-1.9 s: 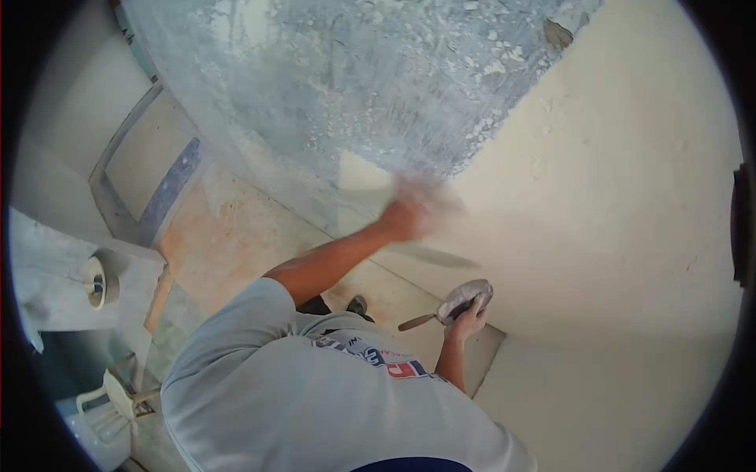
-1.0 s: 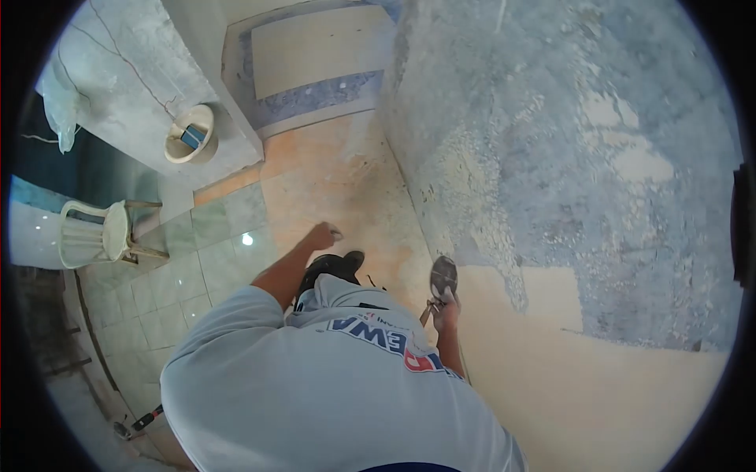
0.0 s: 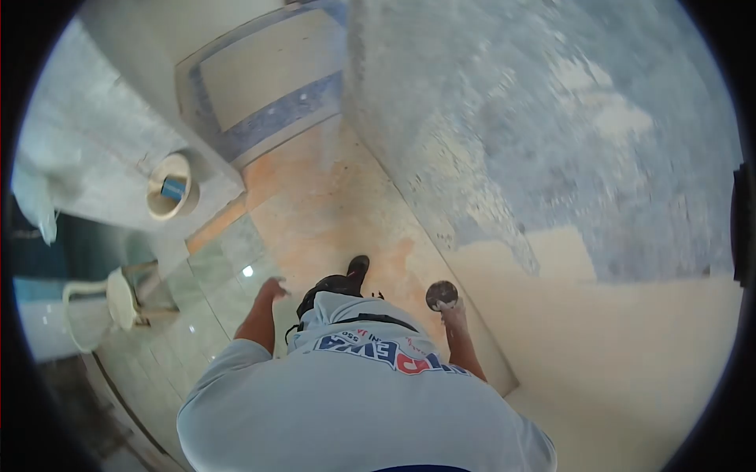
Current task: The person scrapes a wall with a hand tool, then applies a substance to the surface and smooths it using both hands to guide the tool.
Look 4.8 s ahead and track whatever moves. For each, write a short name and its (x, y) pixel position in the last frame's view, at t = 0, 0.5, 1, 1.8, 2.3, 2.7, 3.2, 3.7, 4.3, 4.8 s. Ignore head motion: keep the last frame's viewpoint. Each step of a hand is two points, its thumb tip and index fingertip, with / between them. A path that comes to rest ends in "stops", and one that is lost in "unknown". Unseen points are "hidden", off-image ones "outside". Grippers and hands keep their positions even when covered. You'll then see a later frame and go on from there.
oval metal trowel with wooden handle: (442, 297) (491, 400) (450, 405) (488, 358) (552, 307) (560, 293) (553, 287) (558, 287) (560, 287) (564, 284)
left hand: (289, 291)/(281, 279) (358, 214)/(386, 202) (419, 276)/(420, 270) (576, 262)/(588, 257) (531, 271)/(522, 287) (561, 279)/(557, 285) (558, 282)/(551, 283) (562, 281)/(556, 284) (567, 281)/(559, 283) (568, 280)/(559, 282)
right hand: (440, 304)/(448, 303) (487, 413)/(491, 404) (449, 410)/(444, 414) (487, 361)/(487, 369) (551, 317)/(553, 320) (571, 294)/(566, 296) (565, 285)/(556, 291) (570, 286)/(561, 290) (571, 284)/(562, 287) (575, 284)/(566, 286)

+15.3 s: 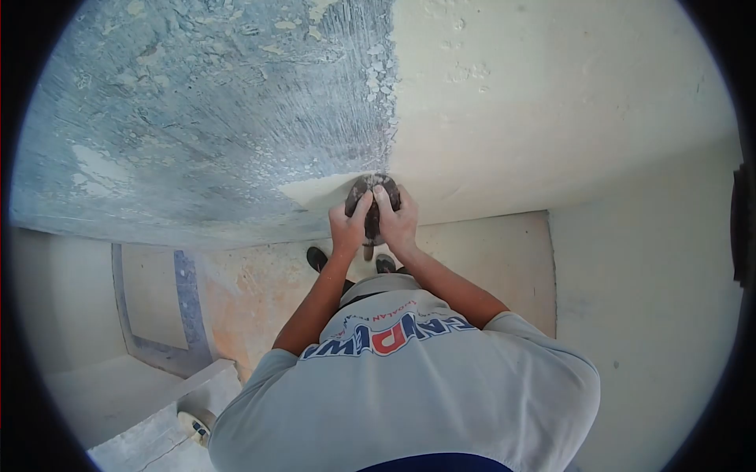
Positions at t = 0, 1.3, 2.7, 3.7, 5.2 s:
oval metal trowel with wooden handle: (372, 209) (375, 209) (371, 205) (374, 225) (375, 218)
left hand: (367, 195)/(369, 201) (369, 193)/(371, 198) (364, 197)/(365, 202) (368, 215)/(376, 222) (370, 203)/(374, 211)
right hand: (378, 190)/(380, 196) (382, 189)/(382, 193) (376, 185)/(376, 190) (383, 212)/(380, 215) (384, 197)/(384, 205)

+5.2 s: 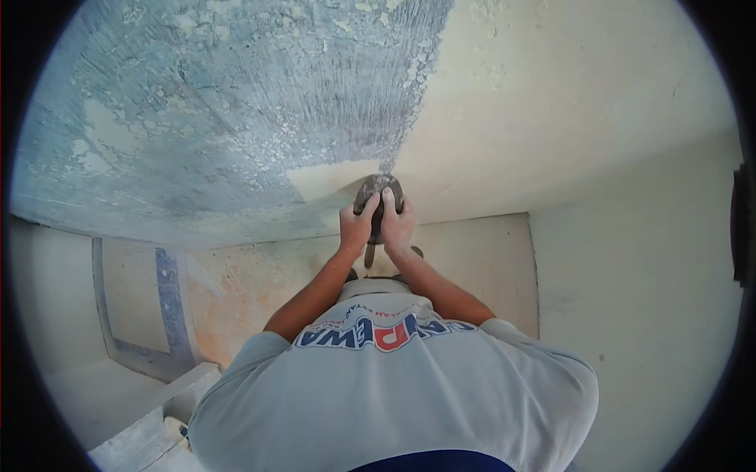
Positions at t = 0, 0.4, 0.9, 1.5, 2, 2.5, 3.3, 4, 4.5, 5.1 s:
oval metal trowel with wooden handle: (378, 208) (378, 206) (378, 200) (376, 195) (378, 197) (378, 205) (376, 191) (374, 197) stops

